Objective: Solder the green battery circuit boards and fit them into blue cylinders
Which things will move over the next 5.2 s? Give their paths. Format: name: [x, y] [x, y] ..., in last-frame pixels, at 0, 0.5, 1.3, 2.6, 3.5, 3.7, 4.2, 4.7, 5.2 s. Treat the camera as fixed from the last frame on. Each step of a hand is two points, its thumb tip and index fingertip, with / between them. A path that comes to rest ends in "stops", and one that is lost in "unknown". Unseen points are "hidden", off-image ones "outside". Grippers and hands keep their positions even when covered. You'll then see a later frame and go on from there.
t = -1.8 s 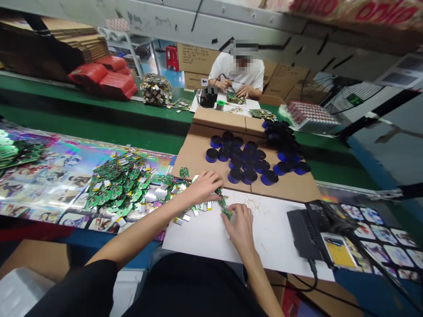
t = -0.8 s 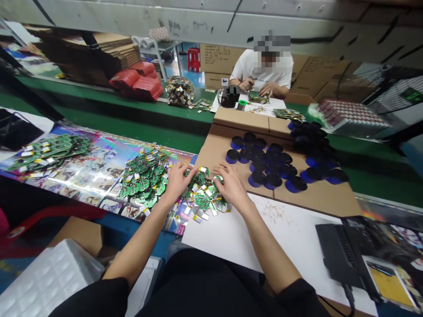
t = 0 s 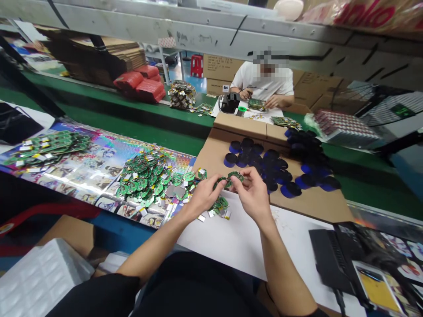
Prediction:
green circuit board strip: [231, 180] [217, 181] [222, 205] hidden hidden hidden hidden hidden hidden
green circuit board panel with batteries: hidden hidden [141, 172] [221, 202] [220, 199] [207, 200] [206, 192] [208, 200] [200, 182]
green circuit board strip: hidden hidden hidden hidden hidden [229, 202] [232, 223] stops
left hand: [225, 182]/[226, 183] [222, 176]/[212, 186] [144, 162]/[129, 161] [224, 198]/[224, 201] [218, 186]/[217, 200] [210, 180]/[211, 199] [210, 175]/[212, 172] [212, 190]/[203, 204] [203, 185]/[206, 176]
right hand: [230, 176]/[238, 177] [224, 174]/[224, 184] [223, 194]/[225, 199] [239, 193]/[230, 210] [231, 190]/[219, 196] [233, 186]/[224, 202] [223, 184]/[223, 185] [224, 189]/[220, 202] [223, 201]/[222, 196]

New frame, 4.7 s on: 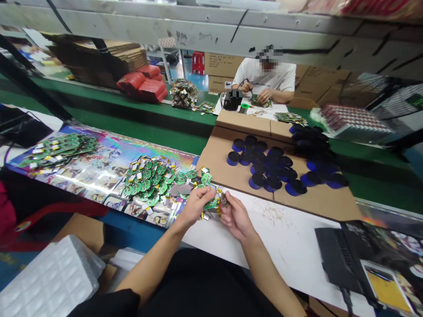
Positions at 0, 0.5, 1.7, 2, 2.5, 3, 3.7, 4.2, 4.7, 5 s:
green circuit board panel with batteries: [211, 199] [203, 181] [199, 194] [199, 191] [196, 186] [204, 188] [208, 185] [216, 198] [210, 199] [211, 204]
green circuit board strip: [236, 223] [236, 223] [235, 211] [233, 209] [233, 199] [222, 182] hidden hidden hidden hidden
left hand: [215, 189]/[206, 203] [206, 184]/[209, 175] [199, 186]/[199, 184] [203, 192]/[203, 181] [202, 174]/[194, 171] [192, 182]/[191, 174] [203, 187]/[199, 187] [217, 192]/[213, 197] [214, 181]/[208, 191] [164, 172]/[163, 172]
right hand: [228, 189]/[224, 201] [227, 200]/[226, 195] [238, 210]/[240, 212] [237, 210]/[239, 210] [230, 215]/[237, 206] [214, 191]/[216, 192] [212, 193]/[215, 189] [215, 201]/[213, 199] [214, 192]/[213, 194] [216, 198]/[212, 191]

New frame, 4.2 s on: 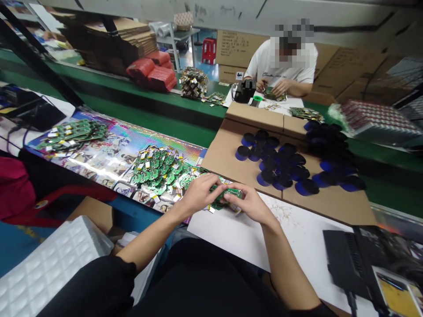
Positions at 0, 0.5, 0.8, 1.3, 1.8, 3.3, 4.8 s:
green circuit board panel with batteries: [225, 191] [217, 192] [218, 197] hidden hidden hidden hidden
green circuit board panel with batteries: hidden hidden hidden [147, 163] [182, 156] [249, 206] [203, 176]
left hand: [225, 185]/[220, 190] [223, 174]/[216, 184] [173, 162]/[171, 162] [145, 165]/[130, 161] [183, 154]/[179, 131] [250, 199]/[245, 205] [205, 163]/[196, 173]
right hand: [223, 194]/[221, 192] [222, 185]/[221, 187] [224, 191]/[219, 185] [227, 193]/[223, 190] [230, 178]/[229, 168] [261, 206]/[251, 218] [212, 167]/[217, 177]

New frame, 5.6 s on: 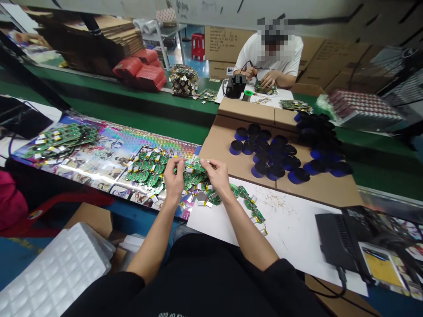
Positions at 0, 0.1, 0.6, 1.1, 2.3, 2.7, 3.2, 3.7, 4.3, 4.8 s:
green circuit board panel with batteries: [194, 173] [196, 174] [207, 182] hidden hidden hidden hidden hidden hidden hidden
green circuit board strip: [250, 203] [250, 203] [251, 204] [253, 204] [210, 190] hidden hidden hidden hidden hidden
green circuit board panel with batteries: hidden hidden hidden hidden [159, 165] [153, 165] [152, 167] [149, 162] [209, 177] [233, 200]
left hand: [184, 162]/[187, 162] [188, 172]/[189, 170] [195, 176]/[192, 169] [241, 193]/[244, 186] [167, 172]/[163, 167] [152, 168]/[139, 167] [151, 167]/[133, 156] [144, 160]/[127, 141] [200, 173]/[194, 156] [238, 178]/[239, 187]
right hand: [200, 158]/[199, 170] [198, 159]/[197, 169] [220, 179]/[218, 178] [254, 213]/[259, 215] [210, 192]/[205, 187] [213, 192]/[209, 192] [217, 195]/[213, 195] [222, 192]/[220, 192] [225, 173]/[214, 177] [256, 187]/[244, 202]

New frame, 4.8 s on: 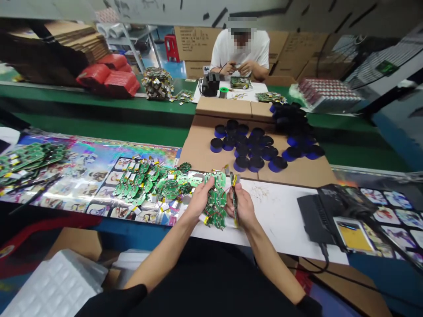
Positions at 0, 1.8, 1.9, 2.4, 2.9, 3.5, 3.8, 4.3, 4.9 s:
green circuit board panel with batteries: [217, 199] [170, 179] [170, 178] [181, 172] [187, 174] [188, 180] [187, 181] [183, 184] hidden
green circuit board strip: hidden [200, 176] [195, 178] [204, 178] [223, 199] [223, 199] [223, 199] [223, 199] [232, 200]
left hand: [216, 176]/[221, 185] [166, 156]/[165, 164] [163, 154]/[164, 162] [183, 163]/[177, 173] [187, 160]/[185, 164] [163, 189]/[168, 190] [175, 210]/[175, 206] [177, 188]/[172, 182] [202, 223]/[205, 226]
right hand: [236, 182]/[227, 199] [200, 172]/[199, 175] [196, 173]/[196, 173] [209, 170]/[200, 177] [189, 173]/[200, 180] [192, 172]/[186, 173] [187, 180]/[179, 178] [177, 179]/[174, 174] [236, 209]/[239, 206]

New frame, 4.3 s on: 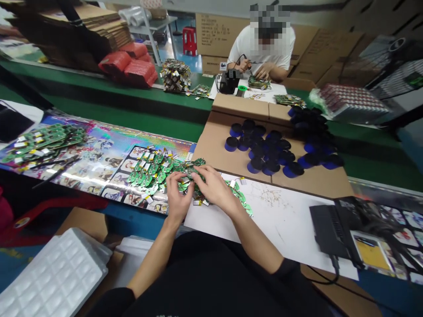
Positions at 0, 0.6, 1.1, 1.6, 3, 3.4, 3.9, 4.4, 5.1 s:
green circuit board strip: [241, 199] [245, 200] [247, 189] [196, 172] hidden hidden hidden hidden hidden
green circuit board panel with batteries: hidden hidden hidden hidden [231, 188] [227, 182] [238, 192] [220, 171] [232, 177]
left hand: [192, 182]/[188, 176] [213, 219]/[217, 222] [243, 182]/[240, 184] [194, 163]/[194, 164] [223, 176]/[226, 186] [222, 172]/[220, 185] [236, 178]/[231, 192] [224, 171]/[218, 178] [219, 176]/[223, 175]
right hand: [193, 173]/[190, 168] [247, 210]/[250, 206] [250, 188]/[249, 186] [203, 175]/[201, 171] [247, 177]/[238, 192] [241, 191]/[247, 205] [249, 179]/[237, 191] [242, 194]/[242, 199] [246, 180]/[237, 174]

